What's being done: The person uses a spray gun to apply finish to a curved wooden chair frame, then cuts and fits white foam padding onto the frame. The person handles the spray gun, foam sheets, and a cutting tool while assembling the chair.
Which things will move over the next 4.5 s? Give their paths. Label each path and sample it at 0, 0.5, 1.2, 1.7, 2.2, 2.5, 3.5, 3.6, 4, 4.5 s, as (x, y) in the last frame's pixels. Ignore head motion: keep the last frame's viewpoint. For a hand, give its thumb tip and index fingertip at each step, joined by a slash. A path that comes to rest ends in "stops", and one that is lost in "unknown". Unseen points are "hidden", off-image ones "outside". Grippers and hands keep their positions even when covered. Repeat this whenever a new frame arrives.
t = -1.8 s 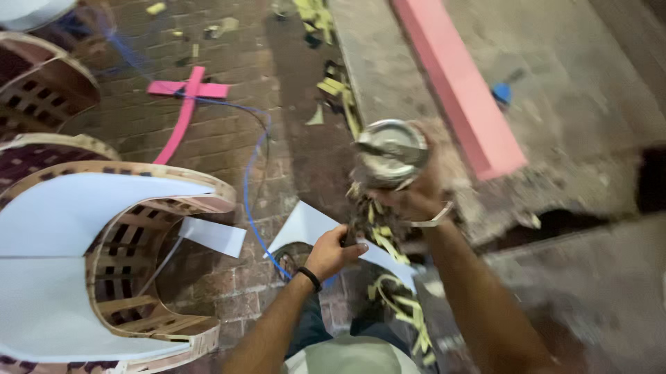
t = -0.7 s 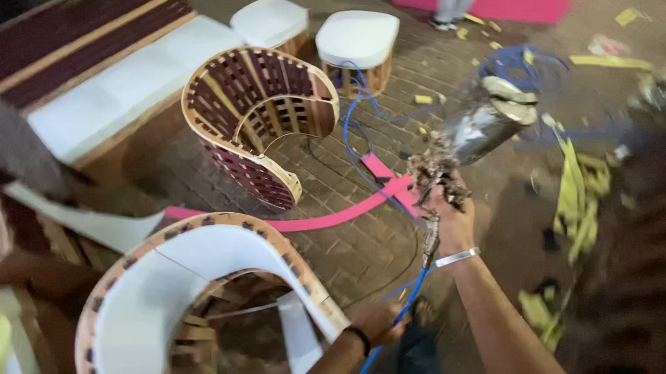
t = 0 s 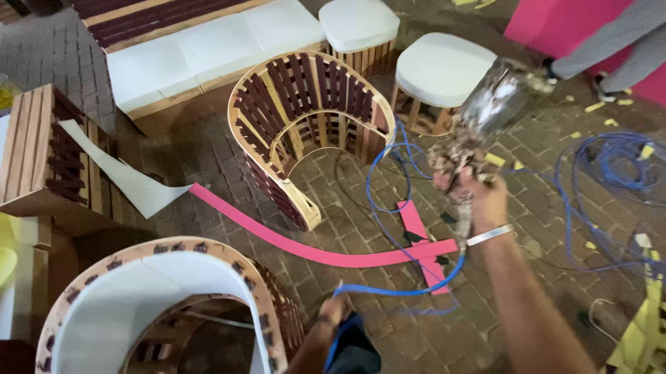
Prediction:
metal spray gun: (479, 137) (424, 86) (369, 62) (358, 59) (351, 72) (362, 57) (360, 61) (361, 61) (362, 59) (369, 56)
blue air hose: (401, 292) (359, 211) (337, 166) (316, 164) (326, 168) (333, 155) (338, 153) (337, 154) (338, 153) (338, 148)
left hand: (356, 300)/(346, 305) (318, 187)/(309, 197) (281, 178)/(276, 182) (271, 169)/(269, 168) (280, 169)/(276, 166) (284, 169)/(281, 166) (291, 161)/(287, 157) stops
right hand: (461, 166)/(457, 161) (409, 120)/(414, 105) (358, 89)/(365, 78) (344, 86)/(348, 80) (345, 94)/(356, 85) (352, 81)/(357, 73) (355, 85)/(360, 77) (356, 85)/(362, 72) (358, 80)/(367, 69) (360, 75)/(367, 67)

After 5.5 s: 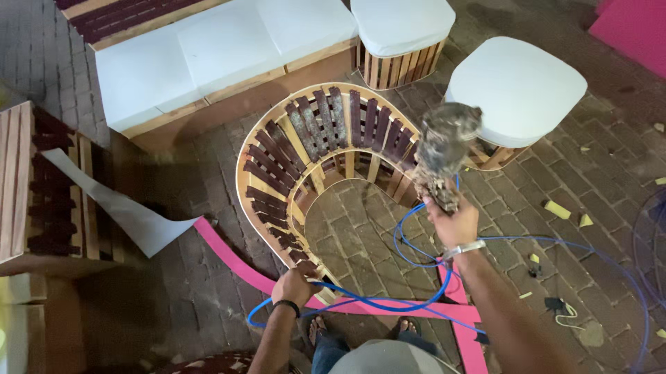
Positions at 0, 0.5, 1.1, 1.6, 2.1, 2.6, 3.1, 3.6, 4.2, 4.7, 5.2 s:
metal spray gun: (441, 161) (450, 160) (461, 171) (450, 170) (466, 177) (477, 185) (470, 188) (477, 192) (487, 206) stops
blue air hose: (385, 306) (386, 302) (387, 303) (388, 313) (391, 311) (393, 314) (395, 321) (402, 326) (408, 331) (409, 335) (410, 336)
left hand: (318, 287)/(312, 267) (319, 289)/(314, 269) (322, 289)/(317, 276) (324, 288)/(318, 276) (326, 289)/(320, 274) (329, 290)/(325, 277) (341, 294)/(332, 279) (341, 296)/(337, 283) (345, 297)/(341, 283) stops
right hand: (427, 199)/(441, 180) (432, 197)/(439, 188) (441, 200)/(454, 185) (436, 211)/(451, 190) (444, 209)/(453, 197) (457, 216)/(479, 200) (455, 223)/(476, 208) (461, 233)/(481, 219) (469, 234)/(494, 220) (470, 242)/(491, 228) (472, 244)/(496, 231)

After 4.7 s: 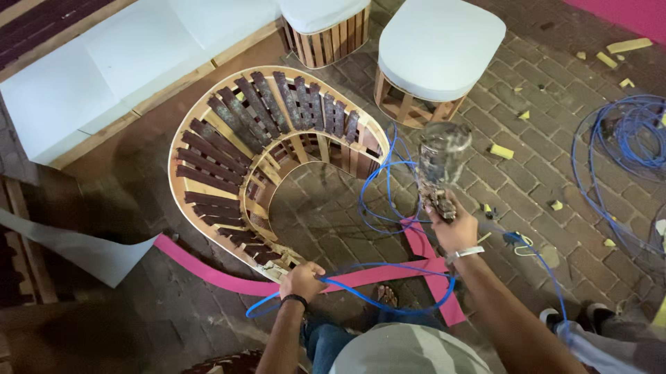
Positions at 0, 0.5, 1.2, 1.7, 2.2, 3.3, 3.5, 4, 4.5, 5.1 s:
metal spray gun: (440, 173) (442, 173) (436, 166) (406, 145) (371, 131) (345, 108) (355, 107) (314, 131) (306, 146) (308, 148)
blue air hose: (387, 309) (388, 309) (378, 307) (355, 299) (332, 297) (313, 280) (316, 280) (310, 293) (311, 300) (313, 306)
left hand: (326, 286)/(320, 272) (327, 287)/(321, 273) (315, 293)/(307, 281) (293, 303)/(287, 291) (275, 309)/(268, 301) (259, 303)/(253, 297) (259, 300)/(254, 295) (256, 309)/(245, 301) (252, 309)/(243, 298) (252, 313)/(244, 302)
right hand: (430, 208)/(448, 191) (433, 210)/(453, 193) (421, 203)/(431, 186) (392, 185)/(407, 164) (359, 172)/(375, 148) (335, 151)/(351, 127) (341, 149)/(349, 136) (311, 173)/(319, 150) (305, 185)/(314, 160) (311, 192)/(316, 166)

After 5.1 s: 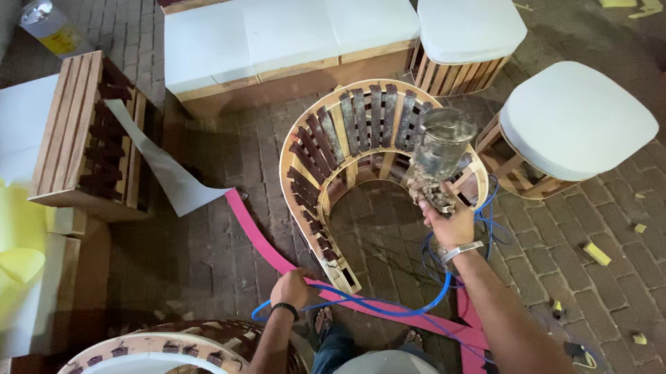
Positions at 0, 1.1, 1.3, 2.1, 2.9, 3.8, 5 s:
metal spray gun: (436, 164) (425, 178) (421, 180) (424, 182) (415, 184) (417, 196) (428, 206)
blue air hose: (383, 311) (382, 320) (382, 322) (383, 322) (383, 327) (387, 339) (426, 350)
left hand: (318, 292)/(314, 279) (313, 290)/(314, 279) (316, 292)/(314, 279) (316, 295)/(314, 281) (314, 297)/(314, 282) (319, 308)/(314, 294) (356, 327)/(348, 310)
right hand: (423, 205)/(435, 183) (413, 217)/(425, 195) (411, 221)/(421, 199) (412, 221)/(421, 200) (405, 223)/(414, 201) (411, 235)/(419, 214) (434, 249)/(438, 227)

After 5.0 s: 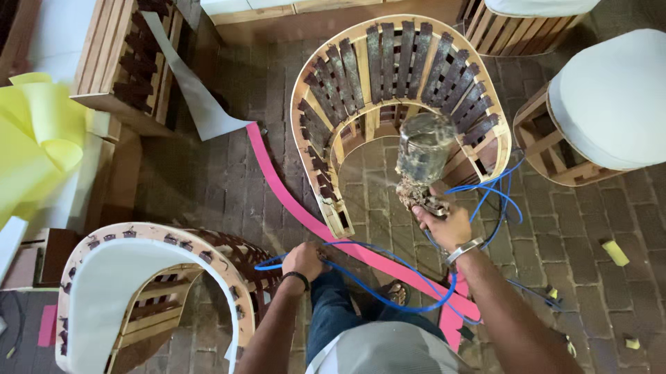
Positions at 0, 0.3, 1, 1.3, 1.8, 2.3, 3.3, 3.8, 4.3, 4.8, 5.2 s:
metal spray gun: (423, 168) (426, 177) (427, 182) (425, 187) (422, 196) (423, 204) (453, 197) (460, 182) (452, 136) (430, 91) (441, 70)
blue air hose: (387, 302) (391, 306) (393, 316) (394, 319) (398, 326) (401, 334) (458, 338) (455, 328) (438, 294) (398, 250) (374, 231)
left hand: (328, 270)/(325, 254) (331, 273)/(329, 257) (336, 280)/(332, 262) (336, 278)/(334, 261) (340, 281)/(339, 266) (340, 285)/(338, 276) (386, 313)/(384, 302) (381, 309)/(379, 300) (368, 291)/(362, 282) (339, 251)/(331, 242) (322, 238)/(317, 233)
right hand: (417, 212)/(429, 191) (418, 219)/(431, 197) (422, 223)/(433, 201) (422, 227)/(432, 205) (422, 237)/(427, 216) (426, 249)/(436, 226) (459, 238)/(459, 211) (463, 223)/(465, 195) (448, 179)/(452, 154) (420, 132)/(423, 120) (420, 110)/(436, 91)

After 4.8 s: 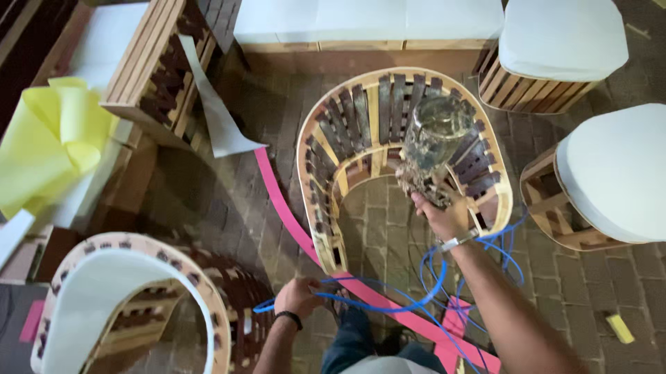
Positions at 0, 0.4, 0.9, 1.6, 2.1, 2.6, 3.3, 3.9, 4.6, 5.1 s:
metal spray gun: (429, 156) (442, 136) (489, 133) (559, 232) (571, 247) (571, 258) (559, 210) (483, 195) (460, 197) (462, 195)
blue air hose: (380, 309) (358, 284) (379, 283) (420, 340) (431, 355) (434, 363) (428, 346) (420, 350) (428, 360) (426, 357)
left hand: (322, 297)/(316, 286) (308, 280)/(304, 273) (321, 275)/(317, 274) (360, 310)/(360, 295) (368, 321)/(366, 302) (367, 312)/(370, 304) (360, 327)/(356, 310) (353, 330)/(347, 316) (359, 336)/(356, 317) (354, 335)/(350, 316)
right hand: (415, 194)/(419, 182) (417, 172)/(435, 155) (455, 168)/(481, 154) (523, 257)/(538, 258) (528, 271)/(533, 271) (533, 280)/(540, 287) (515, 245)/(528, 231) (468, 236)/(482, 213) (455, 244)/(466, 218) (449, 242)/(461, 216)

